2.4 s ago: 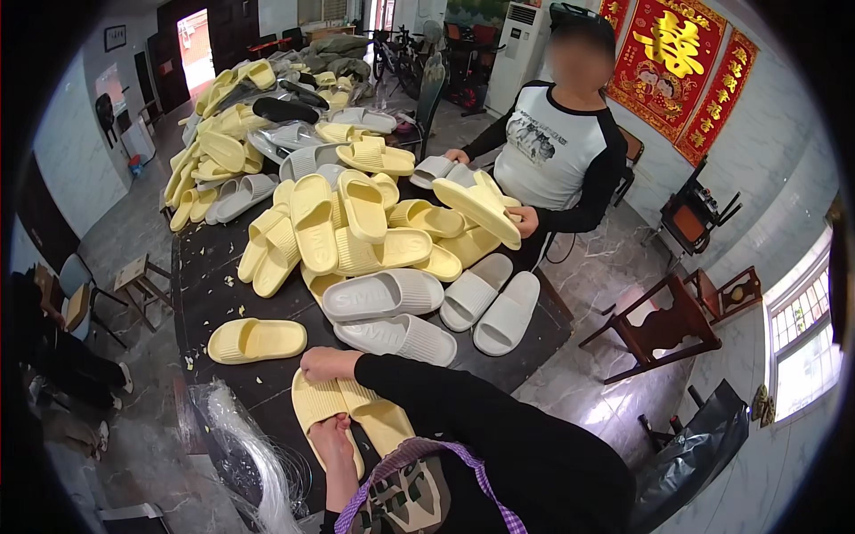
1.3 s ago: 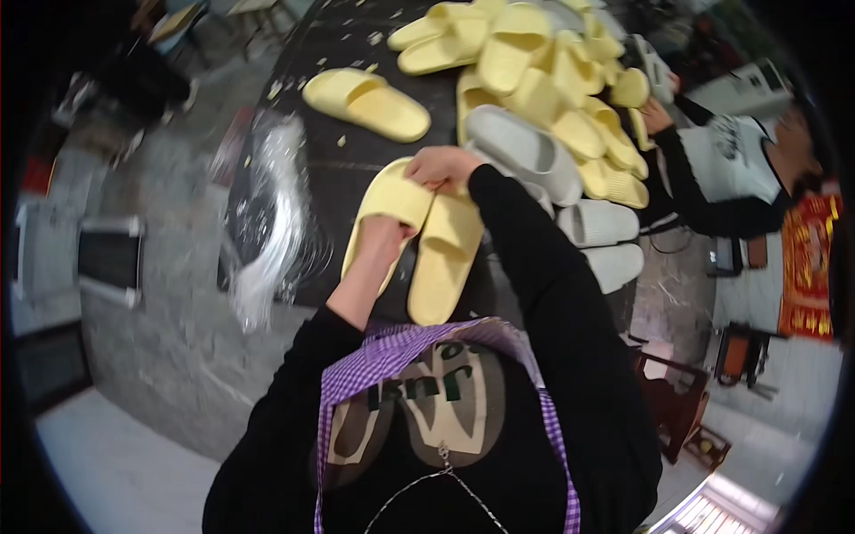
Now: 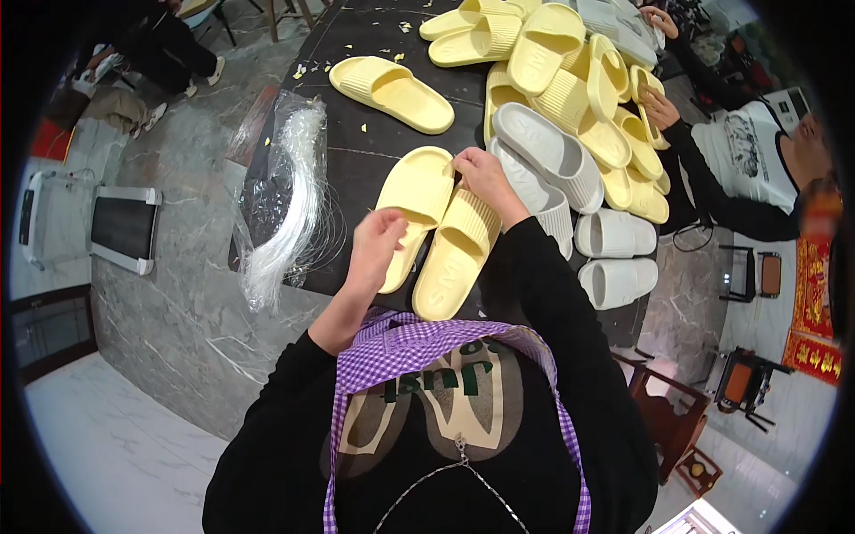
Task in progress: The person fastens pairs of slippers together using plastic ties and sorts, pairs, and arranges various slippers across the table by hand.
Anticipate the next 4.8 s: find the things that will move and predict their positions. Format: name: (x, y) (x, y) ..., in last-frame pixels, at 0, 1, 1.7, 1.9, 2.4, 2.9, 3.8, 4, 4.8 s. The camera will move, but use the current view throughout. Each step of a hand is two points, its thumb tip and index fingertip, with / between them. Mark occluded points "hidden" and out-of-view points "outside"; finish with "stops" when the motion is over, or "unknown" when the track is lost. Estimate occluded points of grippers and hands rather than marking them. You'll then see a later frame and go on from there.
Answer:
yellow slipper: (413, 207) (408, 229) (407, 227) (405, 228) (406, 227) (403, 229) (407, 221) (405, 191) (405, 191)
gray slipper: (537, 200) (537, 200) (537, 200) (537, 200) (537, 200) (537, 200) (537, 200) (537, 200) (520, 213)
clear plastic tie: (434, 187) (464, 168) (467, 170) (466, 170) (463, 169) (461, 173) hidden hidden hidden
left hand: (405, 219)/(405, 210) (460, 165)/(460, 165) (463, 163)/(466, 168) (462, 163)/(465, 171) (463, 162)/(463, 169) (462, 168)/(461, 173) (432, 160)/(438, 148) (413, 124)/(413, 99) (511, 161)/(522, 129)
right hand: (453, 161)/(454, 166) (473, 169)/(473, 170) (479, 168)/(480, 165) (478, 169)/(478, 165) (472, 170)/(473, 168) (469, 171)/(471, 171) (484, 198)/(486, 189) (527, 215)/(518, 198) (541, 193)/(561, 170)

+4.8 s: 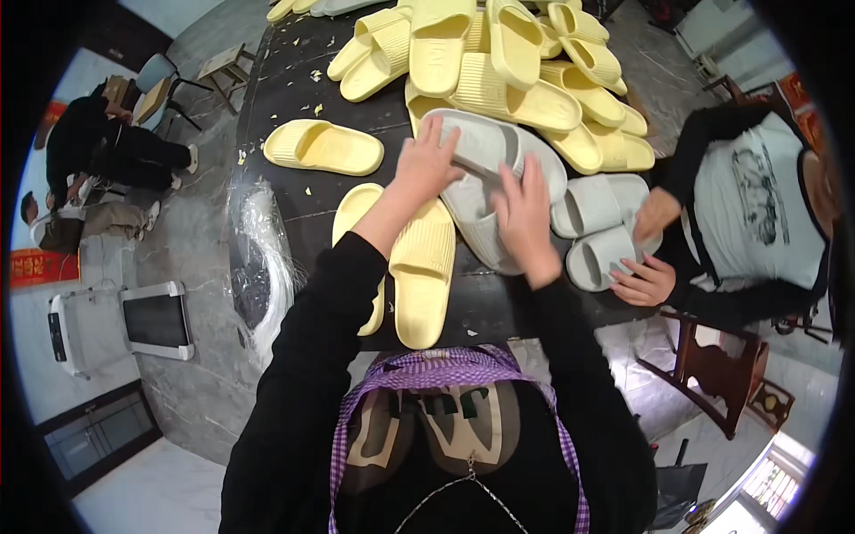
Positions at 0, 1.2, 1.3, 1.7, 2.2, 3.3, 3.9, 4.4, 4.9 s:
yellow slipper: (355, 220) (362, 167) (367, 162) (371, 84) (413, 125) (457, 15) (502, 36) stops
yellow slipper: (422, 271) (423, 190) (388, 212) (399, 139) (451, 164) (543, 55) (560, 15) (526, 5) (526, 5)
left hand: (459, 167)/(457, 130) (390, 195)/(388, 182) (381, 166)/(393, 147) (382, 109)/(411, 98) (420, 140)/(420, 128) (530, 37)/(497, 31) (361, 176)/(363, 161) unknown
right hand: (494, 192)/(505, 161) (369, 310)/(353, 272) (425, 285)/(356, 238) (645, 256)/(616, 204) (554, 266)/(522, 243) (565, 137)/(546, 129) (585, 64)/(578, 66) unknown

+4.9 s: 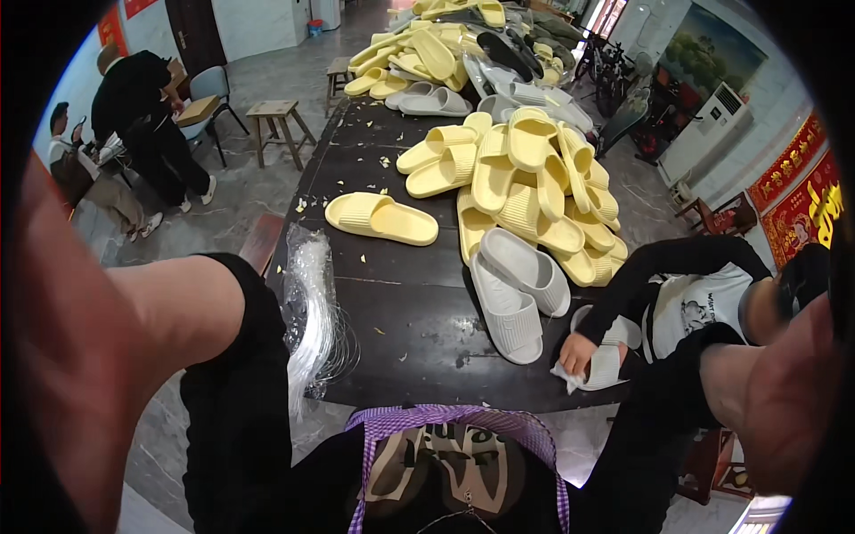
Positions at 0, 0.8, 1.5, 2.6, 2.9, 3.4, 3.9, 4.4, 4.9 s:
yellow slipper: (381, 219) (381, 219) (381, 219) (424, 239) (418, 238) (390, 235) (414, 248) stops
right hand: (797, 397)/(826, 340) (740, 426)/(819, 327) (519, 236)/(514, 214) (409, 239)/(427, 239) (406, 243)/(416, 240) (362, 253)/(368, 242) (314, 277)/(321, 268) (358, 269)/(365, 266) (164, 246)/(167, 245)

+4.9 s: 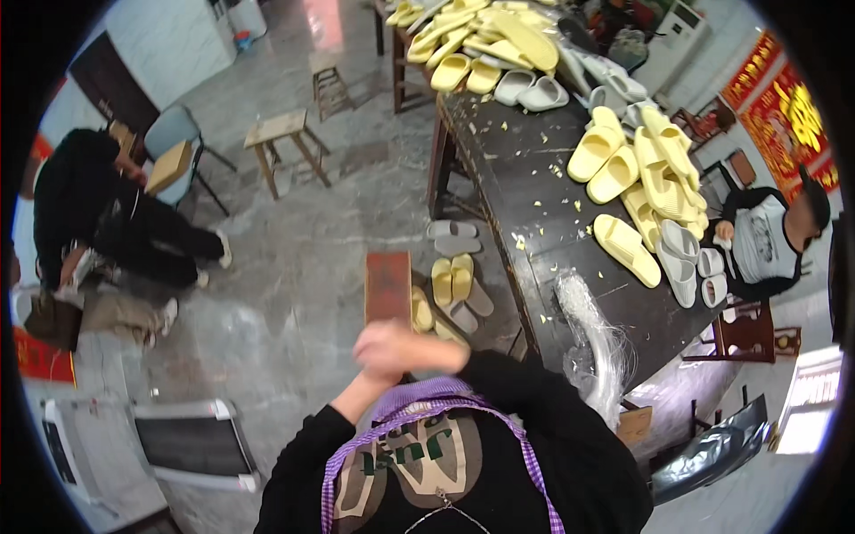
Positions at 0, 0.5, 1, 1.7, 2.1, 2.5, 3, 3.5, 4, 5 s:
yellow slipper: (450, 72) (450, 72) (450, 72) (445, 94) (490, 136) (533, 213) (525, 211) (528, 209) (651, 264) (659, 323)
yellow slipper: (482, 76) (482, 76) (482, 76) (476, 85) (512, 116) (565, 200) (557, 201) (564, 206) (681, 232) (671, 300)
left hand: (400, 359)/(400, 352) (385, 258)/(383, 259) (336, 359)/(335, 365) (339, 363)/(340, 368) (383, 231)/(385, 233) (442, 231)/(444, 232) (428, 235)/(432, 240) (438, 261)/(442, 266) (460, 289)/(466, 288) (610, 364)/(620, 353)
right hand: (364, 355)/(361, 352) (281, 314)/(279, 313) (460, 92)/(465, 93) (458, 82)/(463, 81) (510, 140)/(512, 132) (556, 222)/(559, 212) (547, 221)/(550, 210) (547, 215)/(551, 208) (679, 256)/(685, 250) (623, 326)/(621, 320)

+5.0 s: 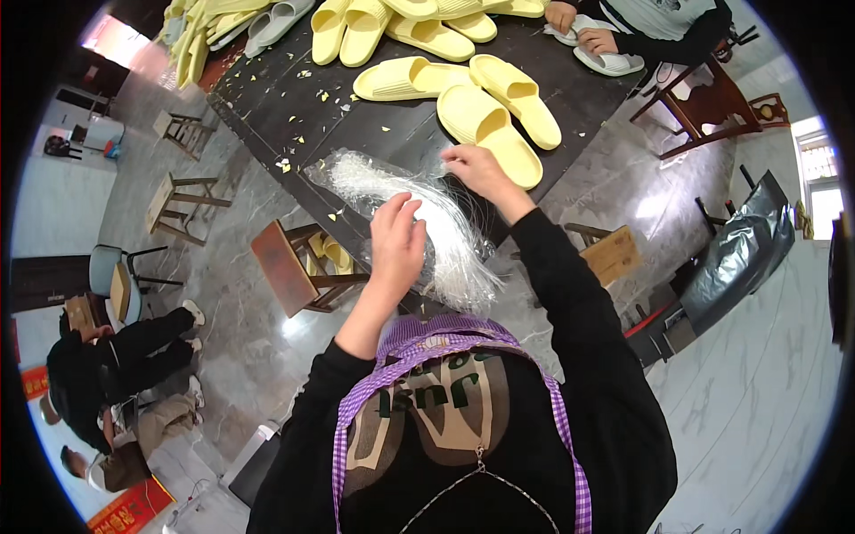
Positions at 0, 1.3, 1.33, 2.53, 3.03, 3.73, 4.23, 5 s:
clear plastic tie: (438, 170) (530, 105) (527, 107) (496, 77) (502, 82) (475, 141) (533, 81) (497, 105)
left hand: (416, 223)/(416, 204) (416, 144)/(392, 122) (414, 131)/(386, 111) (474, 66)/(468, 65) (483, 61)/(487, 62) (466, 141)/(472, 140) (484, 135)/(488, 138) (480, 84)/(481, 90)
right hand: (450, 162)/(445, 157) (539, 99)/(533, 101) (534, 103)/(528, 105) (513, 76)/(507, 79) (529, 93)/(524, 98) (554, 67)/(551, 71) (538, 82)/(535, 84) (507, 109)/(508, 112)

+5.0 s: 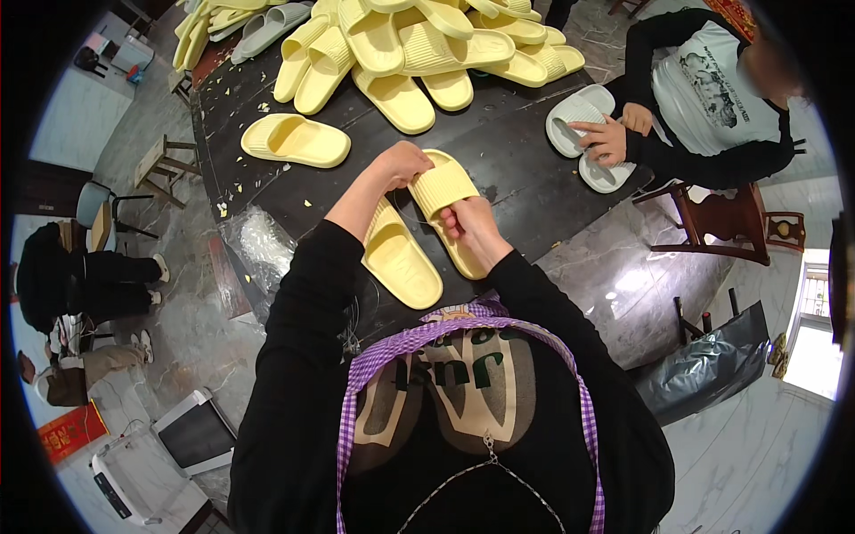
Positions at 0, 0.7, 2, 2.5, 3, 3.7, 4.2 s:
yellow slipper: (449, 208) (451, 217) (463, 221) (464, 220) (461, 221) (456, 225) (443, 227)
clear plastic tie: (438, 195) (438, 213) (444, 222) (441, 224) (444, 213) (414, 178) (390, 212)
left hand: (429, 164)/(429, 170) (433, 195)/(426, 196) (435, 207)/(427, 204) (431, 203)/(426, 205) (431, 192)/(432, 193) (400, 182)/(410, 185) (394, 240)/(402, 240)
right hand: (447, 202)/(446, 207) (447, 219)/(442, 212) (453, 229)/(448, 221) (457, 232)/(453, 229) (466, 227)/(465, 236) (426, 177)/(430, 176) (385, 180)/(389, 183)

